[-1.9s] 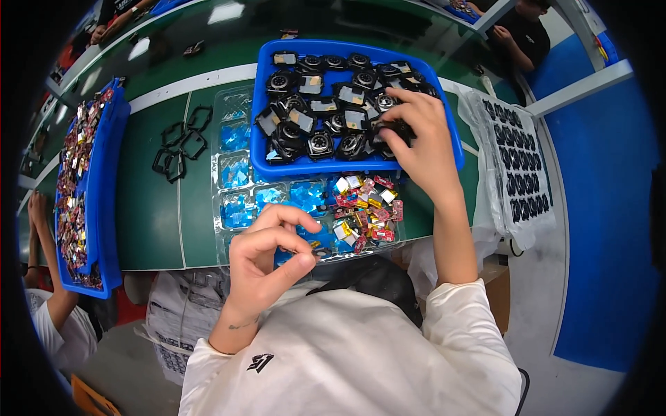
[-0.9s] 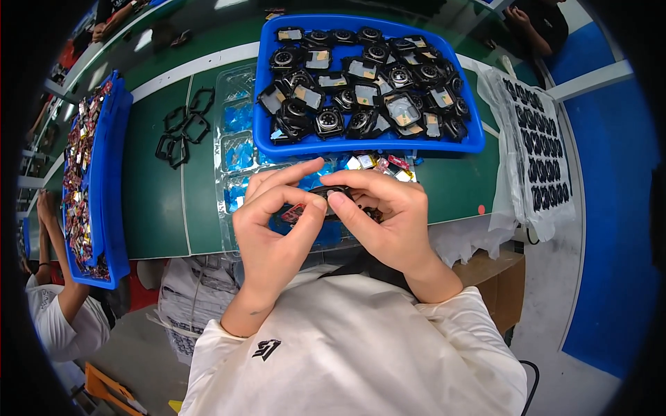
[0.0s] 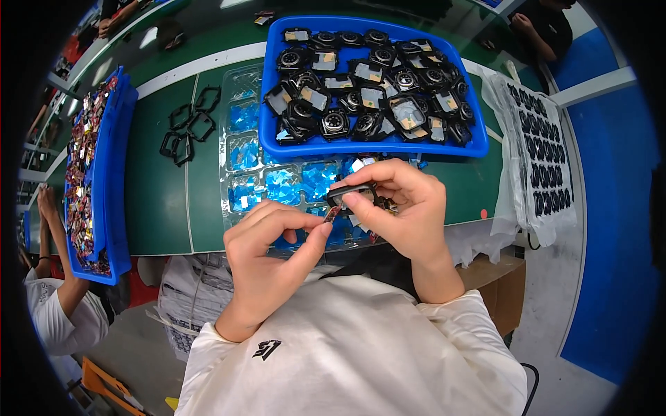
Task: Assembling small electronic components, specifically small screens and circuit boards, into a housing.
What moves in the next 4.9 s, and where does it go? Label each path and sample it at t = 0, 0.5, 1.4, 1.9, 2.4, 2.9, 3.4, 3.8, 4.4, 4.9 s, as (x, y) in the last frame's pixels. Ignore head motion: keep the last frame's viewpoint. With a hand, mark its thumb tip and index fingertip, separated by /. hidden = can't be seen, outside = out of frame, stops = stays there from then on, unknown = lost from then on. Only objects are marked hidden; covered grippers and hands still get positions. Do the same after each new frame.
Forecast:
black watch housing: (352, 194) (350, 196) (373, 15) (345, 3) stops
red circuit board with battery: (332, 214) (334, 198) (365, 16) (341, 3) stops
red circuit board with battery: hidden hidden hidden hidden (357, 186) (337, 193) (337, 188) (333, 192) (322, 214) (297, 213)
left hand: (318, 227)/(314, 219) (323, 212)/(315, 207) (317, 224)/(304, 237) (308, 205)/(308, 217) (313, 211)/(309, 212) (319, 195)/(317, 166) (328, 194)/(320, 186) (316, 194)/(313, 190) (331, 211)/(326, 196) (323, 212)/(322, 208)
right hand: (349, 196)/(351, 179) (343, 209)/(354, 194) (372, 12)/(380, 15) (360, 114)/(362, 97) (360, 198)/(359, 171) (352, 196)/(344, 181) (351, 192)/(345, 174) (337, 206)/(329, 169) (349, 202)/(341, 188) (357, 206)/(350, 173)

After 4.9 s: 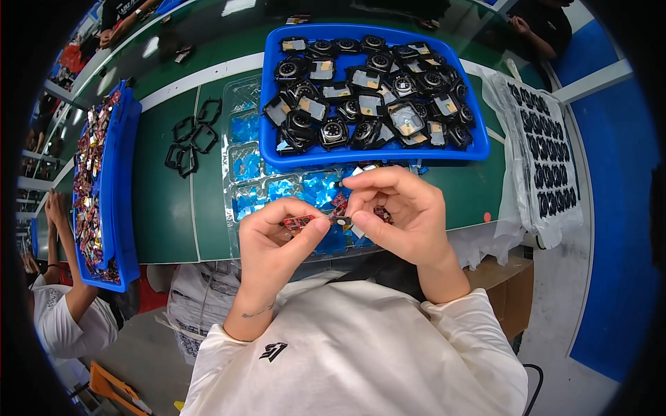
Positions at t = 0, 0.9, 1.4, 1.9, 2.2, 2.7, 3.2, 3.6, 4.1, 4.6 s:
red circuit board with battery: (298, 223) (308, 230) (291, 227) (291, 230) (288, 224) (291, 212) (290, 208) (293, 210) (318, 187) (329, 206)
black watch housing: (365, 133) (365, 133) (365, 133) (368, 159) (340, 183) (325, 195) (325, 197) (324, 198) (333, 182) (348, 194)
left hand: (323, 221)/(323, 217) (334, 234)/(334, 226) (316, 231)/(315, 225) (319, 232)/(315, 226) (318, 220)/(313, 216) (314, 201)/(313, 196) (315, 201)/(314, 194) (316, 202)/(315, 195) (309, 202)/(303, 190) (324, 222)/(320, 214)
right hand: (355, 215)/(348, 182) (352, 213)/(358, 200) (403, 138)/(381, 120) (374, 154)/(375, 121) (351, 177)/(338, 158) (336, 193)/(326, 170) (333, 197)/(321, 172) (332, 191)/(322, 174) (346, 178)/(345, 160) (343, 189)/(340, 176)

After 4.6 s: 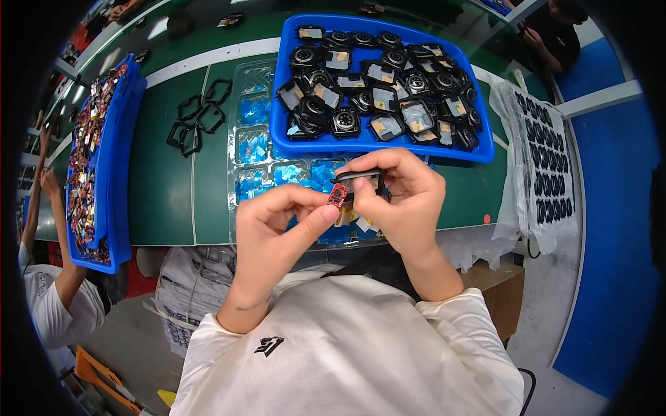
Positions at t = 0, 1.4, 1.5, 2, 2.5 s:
red circuit board with battery: (338, 194) (456, 31) (457, 37) (449, 32) (449, 32)
black watch housing: (360, 183) (462, 30) (462, 35) (451, 31) (451, 31)
left hand: (332, 210)/(328, 201) (194, 194)/(195, 194) (204, 192)/(204, 195) (206, 188)/(208, 193) (207, 190)/(207, 187)
right hand: (353, 179)/(352, 165) (459, 27)/(461, 28) (462, 34)/(465, 35) (470, 27)/(470, 23) (366, 176)/(346, 165)

